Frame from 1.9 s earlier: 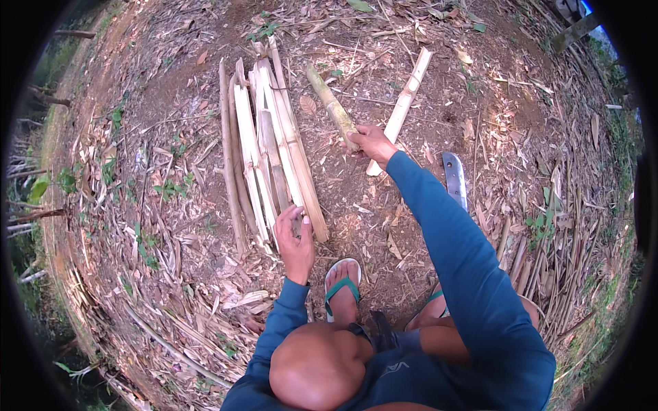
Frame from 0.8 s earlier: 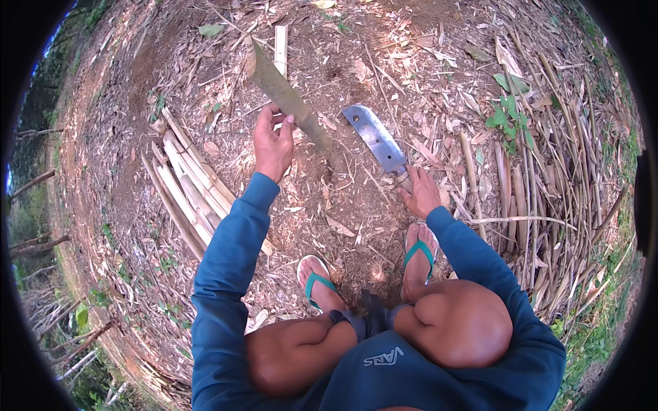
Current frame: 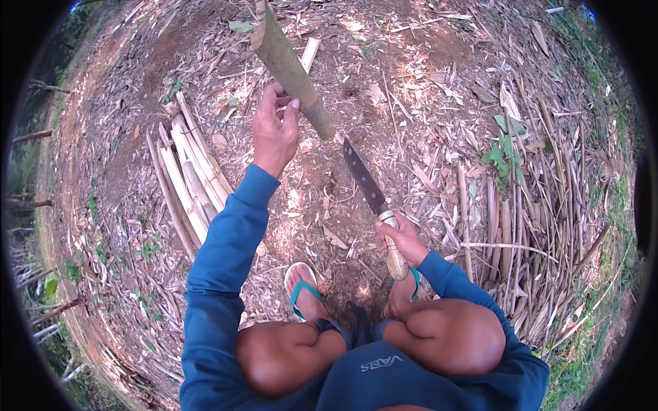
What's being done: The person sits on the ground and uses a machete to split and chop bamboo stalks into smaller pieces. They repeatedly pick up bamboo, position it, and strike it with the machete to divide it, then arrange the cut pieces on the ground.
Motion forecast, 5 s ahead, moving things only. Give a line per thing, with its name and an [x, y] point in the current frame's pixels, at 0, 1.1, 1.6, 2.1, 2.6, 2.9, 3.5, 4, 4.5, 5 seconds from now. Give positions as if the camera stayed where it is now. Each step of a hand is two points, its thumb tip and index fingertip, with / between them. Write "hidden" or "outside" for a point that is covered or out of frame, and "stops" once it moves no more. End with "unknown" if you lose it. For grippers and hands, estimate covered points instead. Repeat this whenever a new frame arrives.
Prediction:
machete with perforated blade and wooden handle: [374, 197] [404, 95] [589, 144] [441, 84] [430, 87] [375, 110] [370, 114] [372, 133] [373, 134] [367, 140]
green bamboo piece: [295, 80] [366, 100] [361, 100] [384, 77] [365, 56] [353, 103] [346, 98] [353, 104] [356, 103] [347, 102]
left hand: [295, 101]/[291, 89] [359, 121]/[357, 113] [356, 121]/[354, 114] [364, 103]/[365, 93] [307, 212]/[308, 205] [324, 221]/[327, 220] [328, 223]/[326, 224] [315, 211]/[316, 210] [292, 202]/[294, 199] [281, 199]/[281, 193]
right hand: [379, 223]/[381, 221] [403, 158]/[407, 154] [489, 131]/[494, 133] [425, 157]/[433, 152] [410, 147]/[417, 146] [379, 156]/[385, 152] [372, 157]/[379, 156] [372, 176]/[377, 169] [374, 168]/[382, 169] [370, 174]/[376, 173]

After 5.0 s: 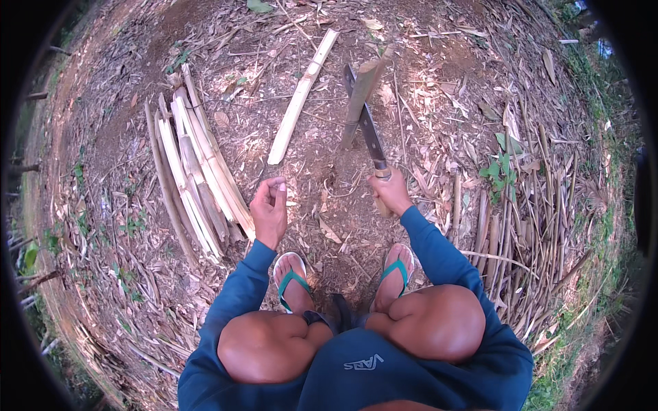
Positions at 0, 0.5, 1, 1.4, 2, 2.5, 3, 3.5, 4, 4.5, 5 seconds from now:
machete with perforated blade and wooden handle: [372, 140] [364, 148] [351, 165] [375, 170] [401, 116] [388, 114] [422, 104] [419, 103] [397, 96] [381, 134] [375, 144]
green bamboo piece: [359, 101] [343, 107] [311, 119] [309, 129] [342, 125] [357, 125] [372, 120] [373, 113] [366, 99] [367, 118] [361, 123]
split bamboo strip: hidden hidden [326, 89] [290, 108] stops
left hand: [281, 188]/[281, 183] [276, 173]/[273, 162] [311, 113]/[302, 104] [302, 120]/[299, 111] [346, 135]/[341, 125] [358, 142]/[356, 128] [361, 142]/[359, 131] [360, 139]/[353, 115] [327, 212]/[321, 199] [324, 190]/[313, 206] [298, 160]/[297, 172]
right hand: [372, 173]/[377, 173] [366, 182]/[373, 180] [358, 199]/[362, 198] [372, 201]/[379, 198] [382, 192]/[389, 178] [386, 194]/[394, 184] [396, 190]/[406, 187] [398, 186]/[407, 183] [389, 181]/[395, 173] [377, 182]/[385, 184] [371, 185]/[379, 186]

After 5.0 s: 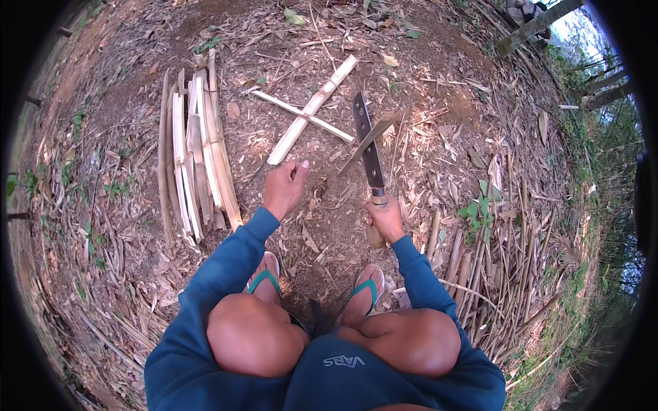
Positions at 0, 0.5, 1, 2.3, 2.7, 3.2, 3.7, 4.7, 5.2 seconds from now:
machete with perforated blade and wooden handle: [373, 164] [342, 179] [351, 206] [410, 149] [391, 148] [422, 146] [383, 148] [381, 128] [388, 128]
green bamboo piece: [365, 143] [325, 143] [322, 164] [368, 154] [366, 158] [368, 156] [360, 160] [380, 147] [369, 128]
left hand: [302, 161]/[297, 173] [323, 153]/[319, 141] [311, 163]/[307, 153] [370, 161]/[373, 150] [370, 165]/[374, 152] [367, 164]/[371, 152] [362, 165]/[366, 150] [333, 209]/[330, 190] [329, 213]/[312, 228]
right hand: [362, 201]/[369, 204] [344, 209]/[349, 205] [344, 234]/[348, 234] [389, 218]/[396, 214] [383, 215]/[387, 212] [391, 219]/[401, 218] [377, 216]/[386, 212] [384, 195]/[393, 184] [375, 194]/[377, 187]

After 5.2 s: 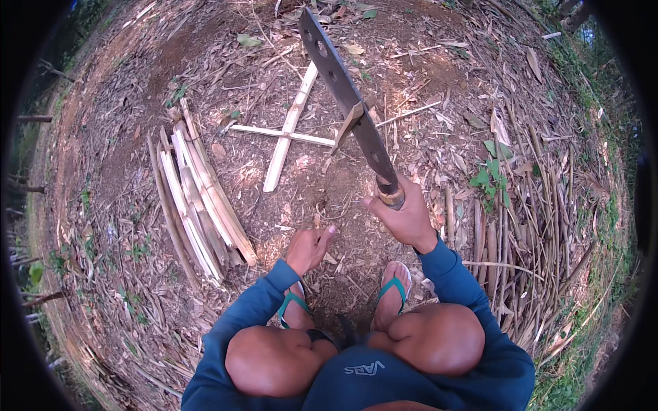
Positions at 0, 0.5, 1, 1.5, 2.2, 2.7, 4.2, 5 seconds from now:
machete with perforated blade and wooden handle: [364, 125] [411, 116] [413, 125] [355, 156] [347, 193] [357, 204] [422, 209] [428, 204]
green bamboo piece: [344, 132] [415, 107] [426, 132] [368, 145] [310, 173] [318, 160] [420, 112] [167, 216]
thin bamboo sliver: [407, 114] [407, 114] [407, 114] [407, 114] [407, 114] [407, 114] [408, 101] [171, 193]
thin bamboo stick: hidden hidden hidden hidden [344, 143] [370, 127] [420, 111] [176, 210]
left hand: [335, 225]/[324, 242] [327, 232]/[319, 245] [314, 223]/[310, 235] [299, 213]/[298, 209] [305, 165]/[304, 157] [313, 143]/[309, 135] [384, 133]/[381, 127] [200, 244]/[189, 245]
right hand: [369, 198]/[372, 189] [366, 189]/[376, 188] [366, 189]/[371, 188] [352, 205]/[360, 203] [352, 222]/[357, 222] [364, 230]/[371, 231] [412, 237]/[416, 238] [419, 230]/[421, 230]

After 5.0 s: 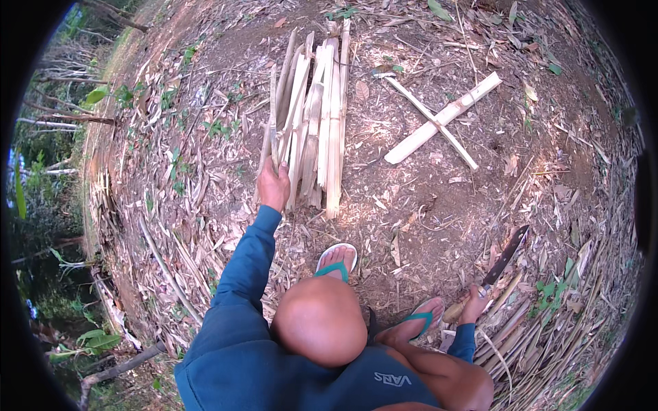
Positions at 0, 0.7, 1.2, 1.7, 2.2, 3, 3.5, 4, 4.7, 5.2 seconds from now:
machete with perforated blade and wooden handle: [496, 270] [489, 271] [492, 267] [545, 190] [530, 193] [523, 199] [540, 196] [550, 196] [486, 166] [525, 185]
split bamboo strip: [432, 120] [434, 121] [500, 117] [481, 161] [497, 171] [489, 175] [512, 189] [528, 160] [480, 147] [514, 169]
left hand: [289, 163]/[276, 156] [441, 147]/[448, 136] [493, 128]/[500, 121] [489, 161]/[490, 155] [492, 182]/[495, 174] [486, 190]/[495, 177] [456, 206]/[459, 174] [415, 229]/[402, 242] [471, 156]/[470, 122] [472, 151]/[471, 108]
right hand: [474, 285]/[474, 286] [467, 283]/[469, 284] [467, 279]/[468, 282] [497, 249]/[505, 242] [486, 253]/[491, 248] [486, 256]/[491, 250] [496, 252]/[501, 251] [503, 250]/[506, 246] [470, 209]/[471, 209] [488, 230]/[493, 237]

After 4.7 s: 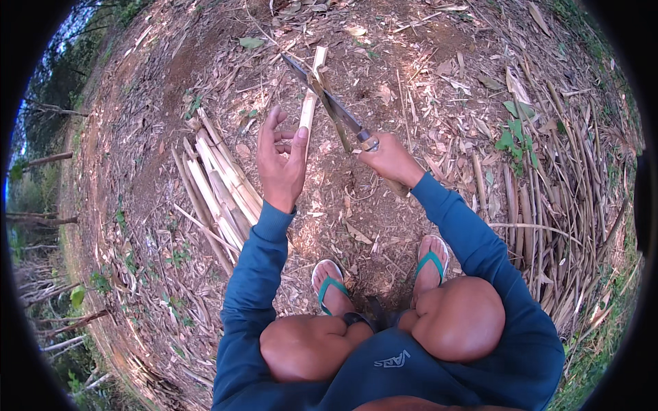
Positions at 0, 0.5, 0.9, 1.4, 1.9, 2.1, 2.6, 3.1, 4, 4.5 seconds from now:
machete with perforated blade and wooden handle: [344, 118] [376, 98] [392, 75] [367, 116] [379, 166] [402, 175] [418, 180] [420, 182] [418, 177] [418, 171]
split bamboo strip: [331, 111] [352, 100] [366, 71] [349, 100] [293, 163] [293, 163] [304, 146] [349, 114] [338, 120] [232, 235]
thin bamboo stick: hidden hidden hidden hidden [322, 106] [322, 106] [322, 106] [329, 103] [338, 115] [156, 248]
left hand: [304, 129]/[286, 109] [269, 134]/[250, 111] [350, 269]/[377, 264] [352, 258]/[380, 275] [330, 180]/[322, 169] [297, 182]/[290, 177] [291, 133]/[291, 144] [344, 117]/[331, 125] [328, 157]/[319, 149] [200, 242]/[204, 231]
right hand: [363, 157]/[367, 156] [384, 156]/[395, 156] [392, 140]/[395, 137] [385, 158]/[390, 158] [392, 193]/[400, 190] [413, 207]/[419, 203] [423, 211]/[431, 208] [422, 212]/[430, 209] [422, 207]/[429, 205] [423, 201]/[428, 197]

